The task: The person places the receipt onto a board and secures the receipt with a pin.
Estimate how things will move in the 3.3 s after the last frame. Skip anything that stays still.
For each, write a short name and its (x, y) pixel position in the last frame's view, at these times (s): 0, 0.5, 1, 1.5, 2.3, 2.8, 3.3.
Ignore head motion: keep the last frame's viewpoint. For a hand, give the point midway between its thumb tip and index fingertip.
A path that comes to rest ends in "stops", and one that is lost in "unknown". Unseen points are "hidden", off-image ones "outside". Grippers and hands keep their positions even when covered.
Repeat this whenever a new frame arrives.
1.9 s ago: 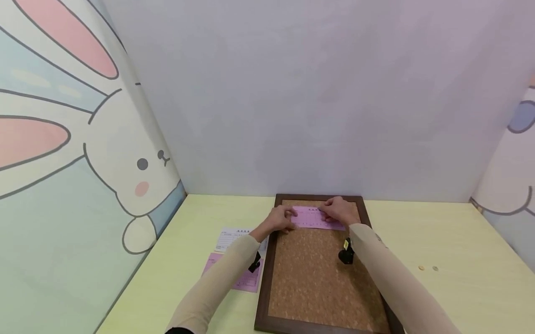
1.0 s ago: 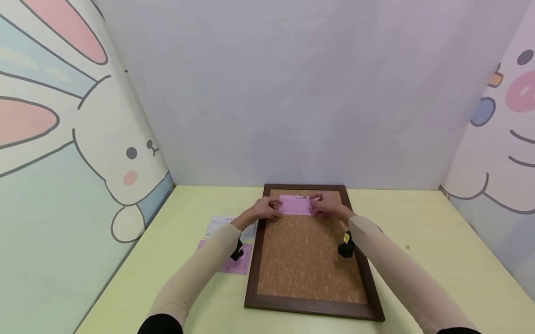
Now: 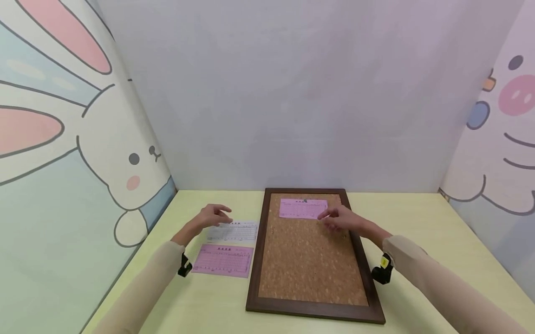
white receipt: (232, 232) (232, 232) (232, 232) (231, 233) (232, 233) (229, 229) (238, 217)
left hand: (229, 219) (212, 229) (211, 232) (207, 229) (207, 230) (204, 226) (210, 217)

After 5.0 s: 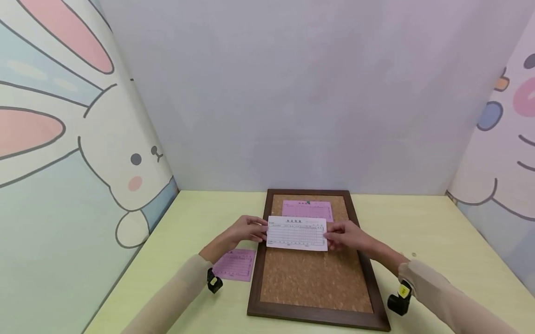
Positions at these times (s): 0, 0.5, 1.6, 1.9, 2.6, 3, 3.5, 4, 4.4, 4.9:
white receipt: (297, 233) (303, 233) (307, 236) stops
left hand: (268, 230) (275, 230) (283, 235) (283, 239) stops
right hand: (326, 241) (330, 241) (334, 239) (339, 237) (372, 235) (386, 249) (401, 255) (410, 259) stops

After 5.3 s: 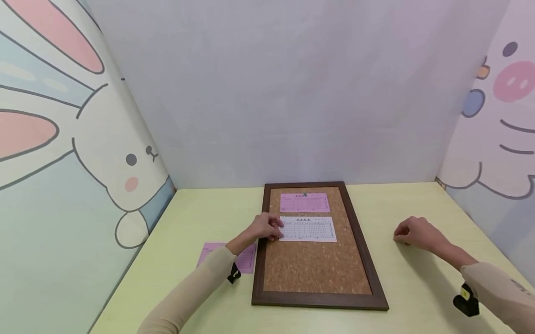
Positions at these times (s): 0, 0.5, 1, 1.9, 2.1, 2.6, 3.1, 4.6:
orange push pin: (395, 239) (394, 236) (390, 234) (379, 224) (376, 224) (367, 225) (355, 233) (340, 250)
right hand: (399, 242) (399, 239) (394, 237) (384, 228) (381, 228) (372, 231) (359, 238) (342, 254)

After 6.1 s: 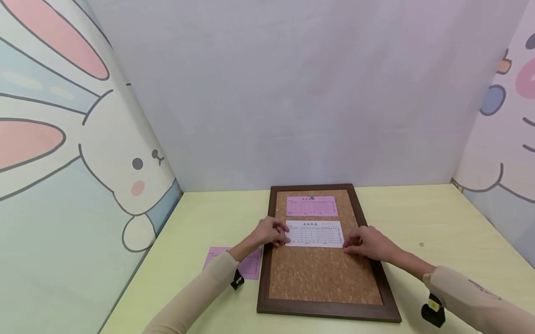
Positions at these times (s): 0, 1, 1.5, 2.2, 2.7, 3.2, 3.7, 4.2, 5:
orange push pin: (344, 248) (338, 236) (328, 224) (317, 222) stops
right hand: (346, 254) (341, 241) (331, 228) (319, 226) stops

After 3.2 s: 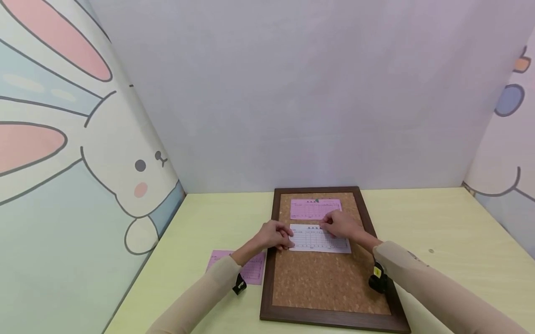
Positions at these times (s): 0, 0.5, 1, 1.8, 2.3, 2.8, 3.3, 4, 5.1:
pink receipt: (245, 270) (245, 270) (245, 270) (245, 270) (245, 270) (245, 270) (245, 270) (245, 270) (233, 272)
left hand: (293, 245) (294, 245) (293, 245) (294, 246) (294, 247) (294, 246) (284, 243) (226, 244) (219, 259)
right hand: (323, 229) (323, 228) (322, 229) (325, 232) (325, 232) (325, 231) (328, 238) (333, 251) (330, 256)

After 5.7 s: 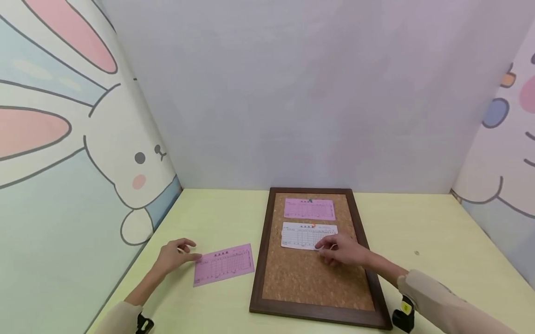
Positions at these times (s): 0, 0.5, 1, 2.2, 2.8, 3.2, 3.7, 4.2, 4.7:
pink receipt: (224, 264) (224, 265) (222, 261) (223, 264) (221, 244) (237, 240) (262, 245) (272, 248) (276, 250)
left hand: (195, 257) (196, 266) (196, 267) (199, 263) (197, 249) (214, 243) (238, 245) (249, 247) (252, 250)
right hand: (319, 255) (318, 255) (317, 256) (316, 258) (314, 258) (310, 257) (301, 257) (304, 262) (307, 260)

